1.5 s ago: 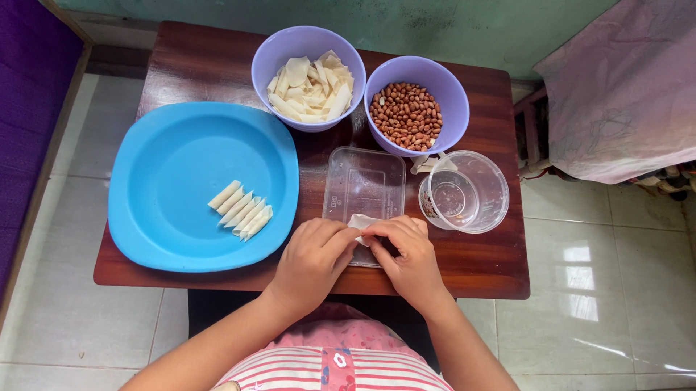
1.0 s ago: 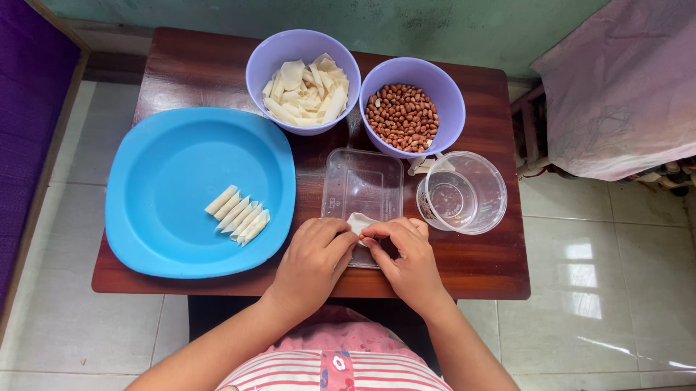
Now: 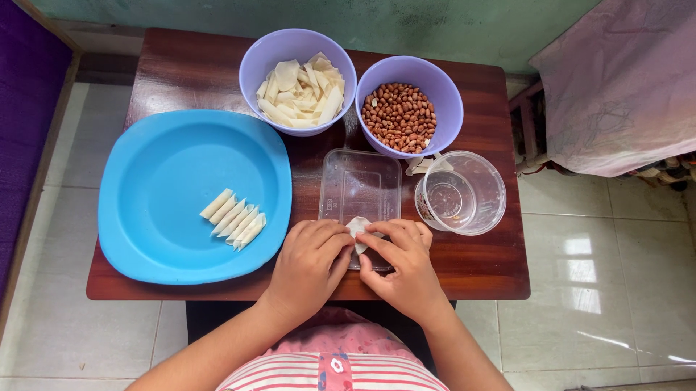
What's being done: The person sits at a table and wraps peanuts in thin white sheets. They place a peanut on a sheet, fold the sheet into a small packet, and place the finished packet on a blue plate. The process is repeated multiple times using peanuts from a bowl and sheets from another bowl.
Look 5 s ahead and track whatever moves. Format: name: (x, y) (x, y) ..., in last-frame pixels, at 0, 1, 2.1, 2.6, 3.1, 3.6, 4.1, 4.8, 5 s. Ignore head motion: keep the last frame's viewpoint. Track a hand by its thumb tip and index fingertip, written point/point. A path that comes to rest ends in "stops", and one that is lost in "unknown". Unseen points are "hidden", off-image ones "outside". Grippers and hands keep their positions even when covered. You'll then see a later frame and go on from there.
right hand: (360, 256)/(356, 238) (360, 248)/(353, 240) (362, 245)/(360, 235) (361, 244)/(359, 239) (364, 241)/(364, 230) (364, 242)/(362, 235) stops

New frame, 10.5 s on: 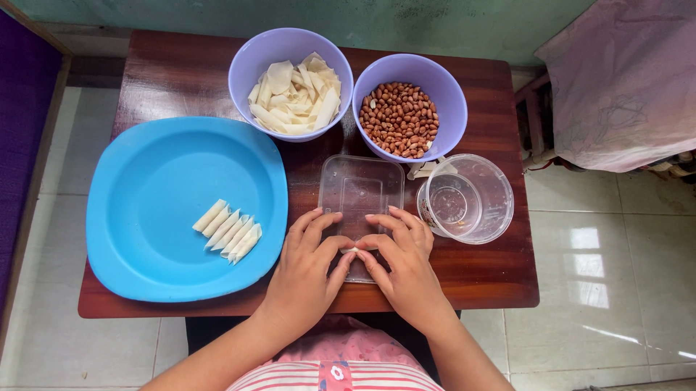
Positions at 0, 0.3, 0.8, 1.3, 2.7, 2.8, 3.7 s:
thin white wrapper sheet with peanut filling: (352, 250) (356, 250) (353, 248) (351, 253) (347, 264) (348, 266) (286, 314)
left hand: (350, 253)/(350, 245) (350, 254)/(350, 246) (355, 257)/(354, 240) (352, 259)/(345, 215) (352, 270)/(347, 223) (351, 269)/(346, 224) (292, 317)/(288, 281)
right hand: (361, 254)/(359, 247) (361, 255)/(356, 244) (363, 254)/(360, 247) (363, 258)/(361, 250) (357, 273)/(356, 267) (357, 275)/(357, 268) (295, 320)/(294, 314)

